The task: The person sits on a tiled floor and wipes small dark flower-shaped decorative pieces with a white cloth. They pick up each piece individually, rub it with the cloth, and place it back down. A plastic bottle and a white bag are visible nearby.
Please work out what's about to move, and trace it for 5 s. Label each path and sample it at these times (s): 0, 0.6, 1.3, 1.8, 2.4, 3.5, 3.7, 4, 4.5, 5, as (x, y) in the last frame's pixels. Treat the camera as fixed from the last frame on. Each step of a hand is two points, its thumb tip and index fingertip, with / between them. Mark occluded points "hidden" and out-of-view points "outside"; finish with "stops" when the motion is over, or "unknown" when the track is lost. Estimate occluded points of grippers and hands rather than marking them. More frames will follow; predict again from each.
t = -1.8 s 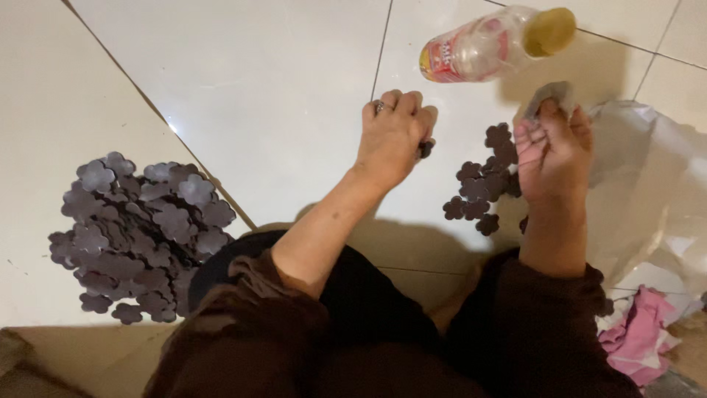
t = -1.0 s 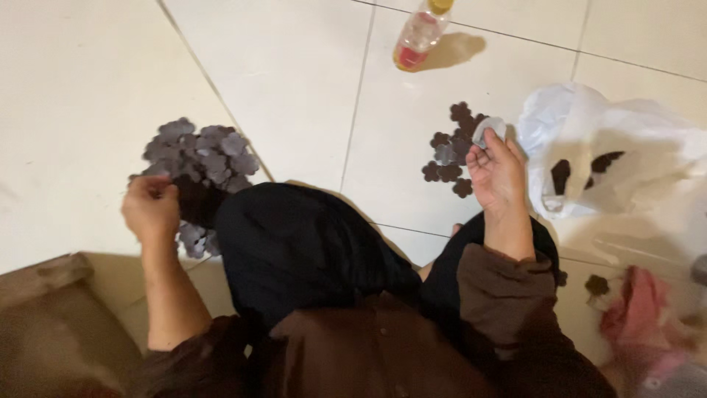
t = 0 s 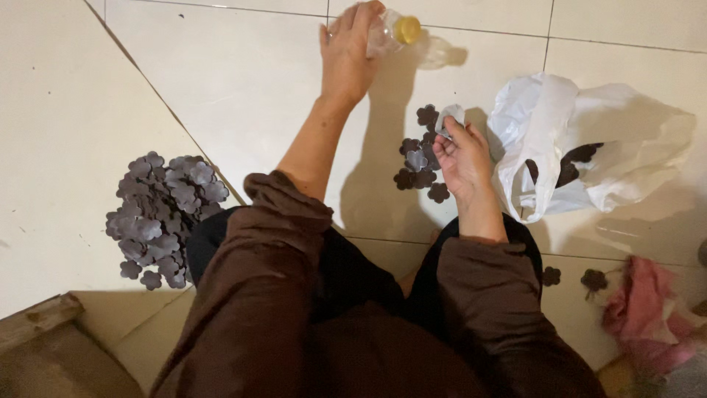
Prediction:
clear plastic bottle with yellow cap and red label: (381, 35) (325, 46) (333, 44) (347, 42) (370, 25) stops
small white wiping cloth: (450, 118) (448, 118) (447, 117) (448, 117) (461, 114) (427, 114) (399, 111) (378, 89) (372, 92) (363, 102)
dark flower-shaped piece: (415, 160) (415, 160) (415, 160) (415, 160) (415, 160) (373, 135) (354, 119) (361, 113) stops
left hand: (383, 44)/outside (339, 41)/(348, 27) (344, 50)/(355, 23) (355, 28)/(361, 5) (388, 33)/(368, 20) (370, 136)/(364, 130) (348, 115)/(344, 114) (348, 106)/(349, 99) (347, 107)/(344, 90) (346, 109)/(348, 98)
right hand: (449, 115)/(449, 115) (447, 117)/(448, 118) (447, 117)/(447, 117) (447, 116)/(448, 117) (461, 110)/(461, 109) (422, 117)/(425, 116) (397, 115)/(401, 114) (385, 97)/(380, 86) (381, 98)/(373, 87) (372, 108)/(367, 98)

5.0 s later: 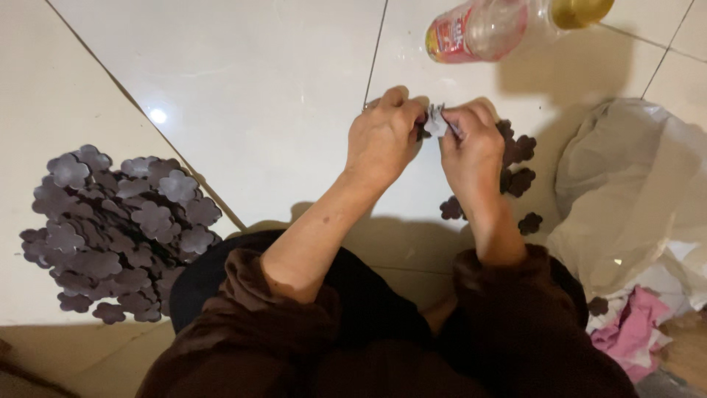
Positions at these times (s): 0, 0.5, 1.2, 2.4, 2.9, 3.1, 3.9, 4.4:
small white wiping cloth: (436, 121) (441, 134) (431, 128) (434, 117) (429, 117) (430, 114) (430, 110) (428, 130)
left hand: (411, 126)/(420, 113) (414, 121)/(418, 117) (414, 120)/(418, 116) (415, 134)/(428, 103) (411, 133)/(421, 107) (413, 132)/(418, 116) (415, 130)/(417, 116) (415, 129)/(431, 101)
right hand: (448, 130)/(446, 117) (440, 136)/(445, 127) (441, 138)/(439, 128) (442, 125)/(443, 113) (438, 122)/(440, 113) (438, 125)/(442, 117) (437, 120)/(441, 111) (436, 138)/(442, 137)

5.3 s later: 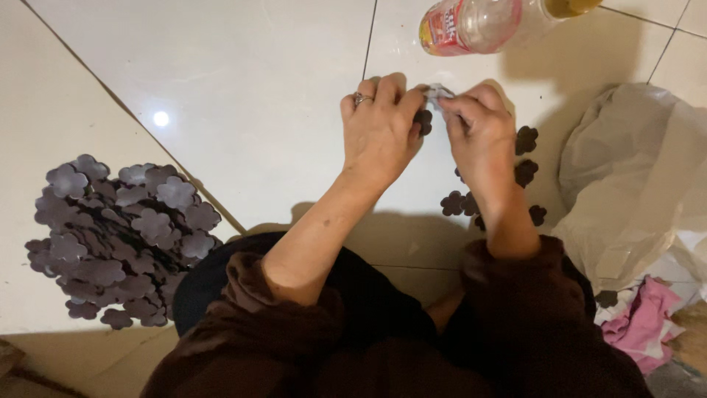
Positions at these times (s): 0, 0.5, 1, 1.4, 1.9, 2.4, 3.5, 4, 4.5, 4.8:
small white wiping cloth: (437, 95) (428, 111) (430, 118) (424, 124) (427, 114) (423, 116) (430, 85) (424, 114) (421, 112) (425, 121)
left hand: (415, 123)/(421, 101) (410, 124)/(421, 92) (409, 122)/(422, 95) (407, 123)/(416, 101) (408, 121)/(407, 100) (409, 121)/(407, 108) (403, 118)/(398, 111) stops
right hand: (443, 109)/(445, 102) (432, 123)/(436, 119) (439, 128)/(441, 124) (429, 135)/(433, 134) (426, 127)/(429, 113) (428, 123)/(433, 120) (432, 104)/(433, 89) (421, 130)/(422, 123) (430, 128)/(427, 115) (429, 132)/(429, 126)

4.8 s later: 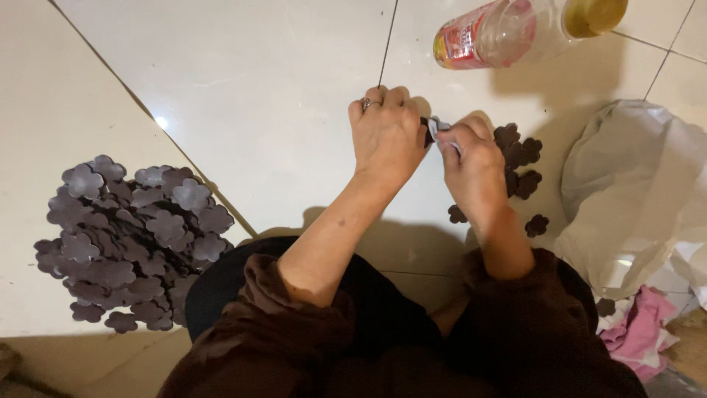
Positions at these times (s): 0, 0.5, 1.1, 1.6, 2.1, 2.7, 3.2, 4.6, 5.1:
small white wiping cloth: (439, 130) (464, 137) (462, 117) (429, 123) (434, 122) (449, 109) (443, 130) (456, 123) (439, 140)
left hand: (417, 125)/(412, 121) (457, 110)/(449, 97) (444, 125)/(461, 108) (416, 132)/(418, 113) (417, 133)/(419, 114) (426, 126)/(435, 107) (426, 135)/(440, 108) (420, 130)/(415, 114) (419, 128)/(413, 116)
right hand: (442, 141)/(443, 136) (477, 142)/(467, 126) (479, 120)/(466, 101) (435, 121)/(434, 112) (431, 118)/(437, 113) (448, 109)/(454, 104) (444, 136)/(450, 130) (457, 128)/(460, 119) (438, 148)/(443, 144)

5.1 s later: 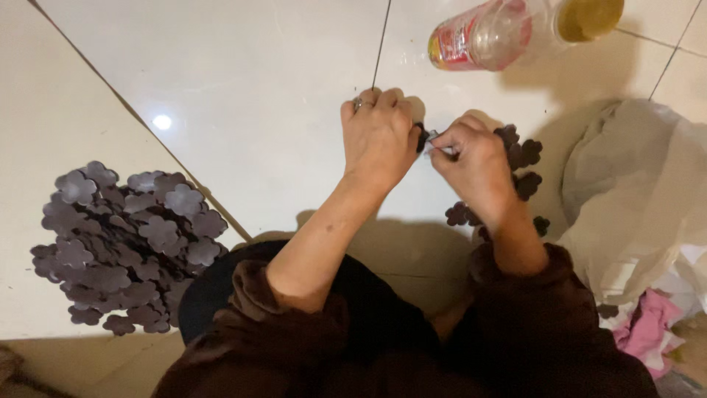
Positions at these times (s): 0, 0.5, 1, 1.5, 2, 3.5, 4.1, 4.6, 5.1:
small white wiping cloth: (434, 143) (431, 130) (427, 127) (428, 128) (420, 133) (465, 128) (457, 118) (431, 130) (433, 113)
dark flower-shaped piece: (421, 136) (420, 129) (418, 131) (420, 130) (414, 128) (419, 133) (426, 123) stops
left hand: (413, 131)/(406, 120) (413, 124)/(403, 113) (407, 117)/(398, 116) (406, 120)/(397, 122) (403, 121)/(403, 115) (409, 129)/(419, 114) (414, 134)/(414, 132) (410, 127)/(418, 112) (409, 125)/(417, 106)
right hand: (433, 151)/(438, 147) (428, 138)/(433, 133) (429, 134)/(433, 126) (426, 139)/(431, 133) (420, 141)/(424, 139) (465, 129)/(471, 125) (458, 118)/(463, 114) (428, 134)/(434, 127) (436, 115)/(438, 110)

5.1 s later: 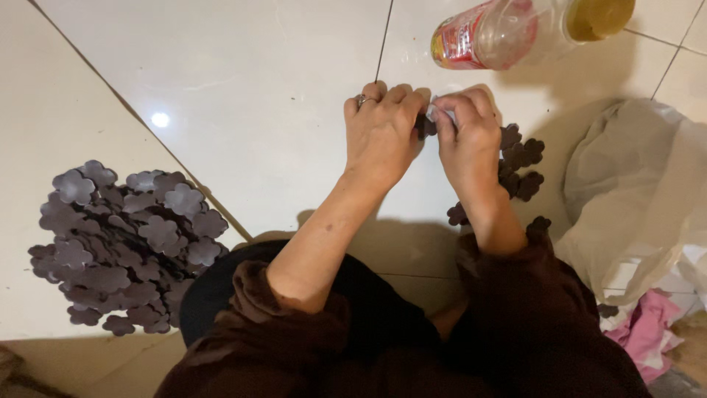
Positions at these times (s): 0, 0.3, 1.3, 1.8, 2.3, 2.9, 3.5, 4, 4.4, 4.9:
small white wiping cloth: (436, 113) (435, 120) (431, 138) (444, 136) (433, 121) (437, 142) (435, 150) (438, 155) (437, 151) (428, 157)
left hand: (411, 124)/(420, 106) (411, 123)/(421, 103) (409, 125)/(418, 108) (420, 131)/(438, 104) (414, 120)/(418, 109) (416, 122)/(424, 115) (421, 122)/(420, 124) (413, 124)/(421, 125) (415, 123)/(420, 124) (414, 127)/(418, 117)
right hand: (438, 114)/(441, 109) (432, 116)/(437, 112) (423, 133)/(431, 135) (431, 132)/(437, 132) (434, 127)/(442, 122) (434, 135)/(440, 138) (430, 140)/(436, 147) (433, 154)/(434, 154) (433, 154)/(438, 150) (425, 160)/(426, 160)

